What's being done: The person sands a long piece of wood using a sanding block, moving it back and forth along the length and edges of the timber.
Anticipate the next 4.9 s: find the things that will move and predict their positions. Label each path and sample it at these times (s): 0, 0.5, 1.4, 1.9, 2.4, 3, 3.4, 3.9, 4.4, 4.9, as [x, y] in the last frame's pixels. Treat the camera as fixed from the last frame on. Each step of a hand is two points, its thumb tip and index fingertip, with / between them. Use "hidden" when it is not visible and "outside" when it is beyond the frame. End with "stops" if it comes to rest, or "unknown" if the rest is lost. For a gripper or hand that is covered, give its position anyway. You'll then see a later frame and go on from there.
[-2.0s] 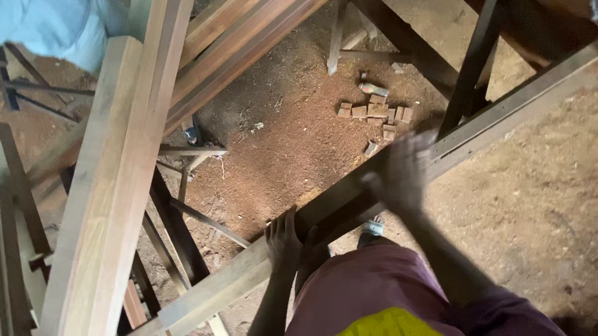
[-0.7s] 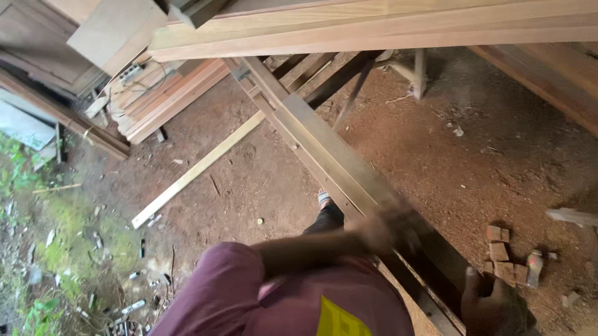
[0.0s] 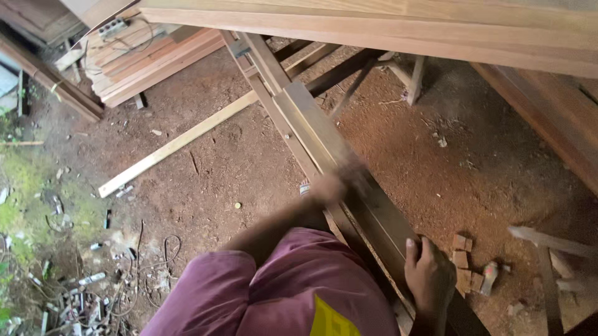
dark folded sandpaper pad: [353, 177] [350, 176] [339, 145] [323, 134] [295, 114] [296, 112] [301, 118] [290, 97] [290, 89] [304, 112]
rebated timber piece: [383, 224] [381, 220] [357, 178] [354, 167] [354, 164] [349, 162] [352, 162] [353, 162] [354, 160] [358, 169]
left hand: [347, 193]/[361, 177] [342, 185]/[357, 175] [334, 159]/[353, 147] [311, 147]/[329, 131] [290, 122]/[301, 106] [284, 107]/[296, 92] [295, 125]/[302, 103] [294, 120]/[300, 100] [290, 103]/[294, 83] [298, 113]/[302, 92]
right hand: [408, 245]/[421, 246] [416, 248]/[420, 255] [343, 172]/[365, 150] [335, 162]/[355, 130] [336, 162]/[350, 133] [335, 160]/[350, 131] [341, 155]/[352, 131] [344, 155]/[353, 130] [345, 152]/[352, 126] [350, 154]/[355, 131]

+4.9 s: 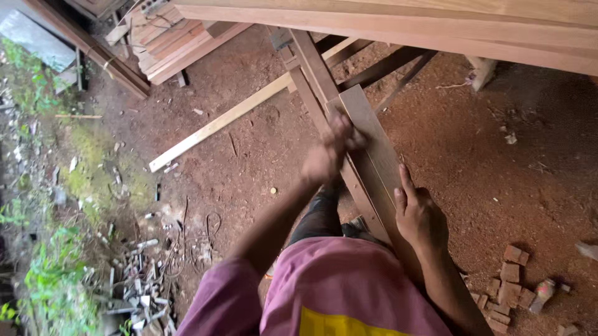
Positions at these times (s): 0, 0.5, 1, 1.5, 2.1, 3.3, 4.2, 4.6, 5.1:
dark folded sandpaper pad: [348, 133] [368, 182] [394, 257] [393, 256] [393, 261] [408, 280] [402, 276] [379, 220] [395, 255]
rebated timber piece: [404, 210] [409, 234] [427, 284] [430, 298] [434, 285] [437, 289] [435, 283] [430, 281] [435, 287]
left hand: [341, 133]/[346, 110] [363, 192]/[373, 175] [379, 264]/[398, 251] [393, 279]/[405, 260] [367, 254]/[392, 251] [396, 285]/[416, 279] [390, 285]/[409, 270] [378, 251]/[386, 220] [380, 252]/[394, 238]
right hand: [397, 191]/[406, 163] [402, 210]/[410, 185] [420, 267]/[432, 246] [422, 266]/[426, 244] [423, 261]/[426, 239] [420, 259]/[423, 244] [416, 255]/[423, 241] [420, 260]/[424, 243] [415, 287]/[425, 264]

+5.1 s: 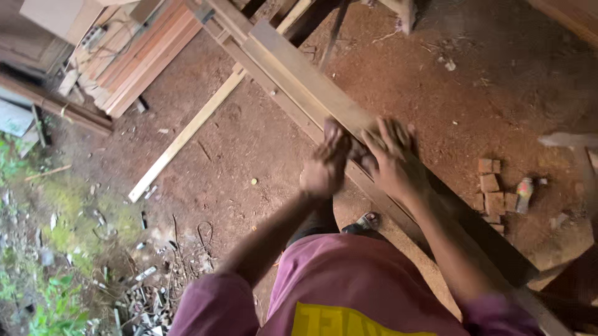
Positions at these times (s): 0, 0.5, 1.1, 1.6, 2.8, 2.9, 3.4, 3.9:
dark folded sandpaper pad: [342, 140] [331, 136] [378, 182] [355, 174] [434, 259] [446, 259] [430, 242] [457, 297]
rebated timber piece: [383, 154] [384, 164] [389, 167] [389, 172] [373, 172] [372, 171] [366, 173] [365, 169]
left hand: [329, 144]/[335, 122] [354, 176]/[350, 147] [370, 189]/[382, 175] [348, 178]/[352, 173] [372, 187]/[402, 153] [374, 190]/[397, 152] [375, 188]/[391, 153] [381, 163]/[382, 152]
right hand: [368, 163]/[368, 136] [409, 203]/[416, 181] [410, 207]/[416, 184] [410, 204]/[425, 179] [439, 259]/[461, 262] [422, 260]/[454, 260] [407, 240]/[418, 226] [444, 274]/[465, 269]

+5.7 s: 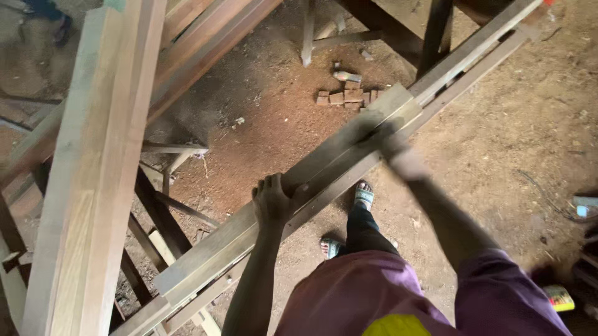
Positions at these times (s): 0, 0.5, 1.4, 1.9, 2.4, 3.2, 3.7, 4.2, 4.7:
dark folded sandpaper pad: [378, 133] [332, 138] [280, 145] [252, 194] [231, 201] [312, 142] [388, 110] [401, 93] [403, 93]
rebated timber piece: [294, 191] [274, 183] outside outside [113, 126] stops
greenish rebated timber piece: outside outside outside outside outside outside [335, 148] [336, 151] [341, 149]
left hand: [306, 186]/[281, 177] [287, 187]/[257, 159] [96, 184]/[62, 165] [88, 177]/[43, 153] [3, 253]/outside [36, 233]/outside [341, 176]/[321, 142] [341, 181]/[308, 149] [335, 184]/[306, 153]
right hand: [376, 134]/[372, 129] [338, 151]/[327, 149] [284, 145]/[275, 144] [260, 192]/[252, 189] [236, 203]/[227, 199] [325, 134]/[319, 133] [377, 124]/[371, 107] [384, 112]/[385, 80] [393, 105]/[394, 75]

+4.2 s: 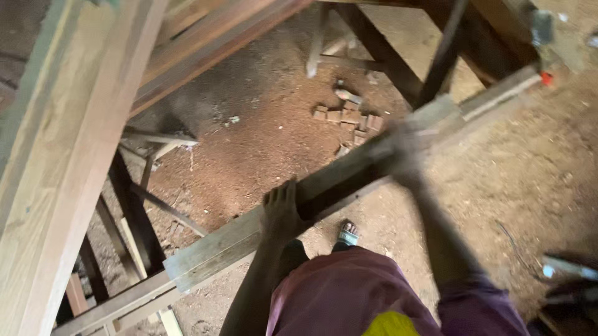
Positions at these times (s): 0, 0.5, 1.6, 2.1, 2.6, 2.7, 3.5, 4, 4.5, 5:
dark folded sandpaper pad: [397, 140] [400, 138] [376, 149] [434, 104] [370, 135] [372, 133] [360, 123] [320, 147] [304, 153] [304, 152]
greenish rebated timber piece: [318, 191] [323, 188] [318, 194] [340, 178] [327, 174] [331, 172] [309, 170] [310, 160] [306, 163] [299, 166]
left hand: [320, 217]/[291, 178] [313, 219]/[289, 181] [353, 208]/[320, 160] [380, 185]/[341, 145] [388, 161]/[370, 132] [386, 156]/[375, 128] [376, 145]/[359, 116] [353, 156]/[309, 139] [344, 168]/[300, 147] [326, 175]/[293, 159]
right hand: [376, 155]/[384, 123] [388, 147]/[394, 117] [390, 143]/[392, 113] [403, 131]/[406, 101] [371, 130]/[365, 107] [370, 113]/[366, 96] [375, 100]/[375, 99] [363, 103]/[373, 100] [338, 136]/[338, 119] [326, 134]/[342, 126]

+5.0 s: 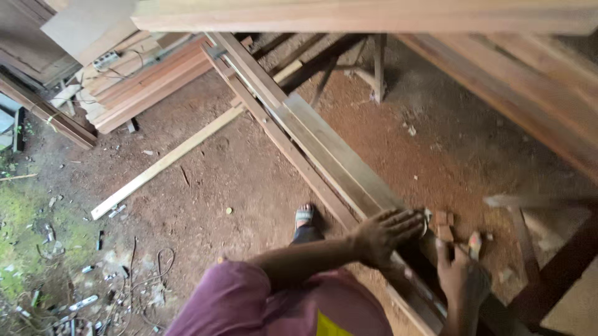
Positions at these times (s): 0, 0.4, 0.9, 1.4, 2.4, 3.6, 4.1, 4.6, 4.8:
dark folded sandpaper pad: [418, 222] [417, 217] [405, 195] [388, 185] [311, 128] [312, 136] [323, 150] [304, 126] [327, 153]
greenish rebated timber piece: [397, 219] [396, 214] [397, 215] [395, 212] [372, 216] [353, 185] stops
left hand: [396, 250]/[407, 211] [416, 252]/[419, 210] [417, 237]/[414, 192] [394, 199]/[394, 182] [326, 144]/[336, 135] [306, 139]/[311, 133] [318, 149]/[327, 139] [313, 144]/[320, 131] [320, 156]/[331, 144]
right hand: [439, 244]/[454, 262] [441, 232]/[440, 242] [431, 231]/[438, 239] [417, 216]/[425, 214] [385, 201]/[395, 203] [338, 178]/[357, 153] [341, 178]/[362, 165] stops

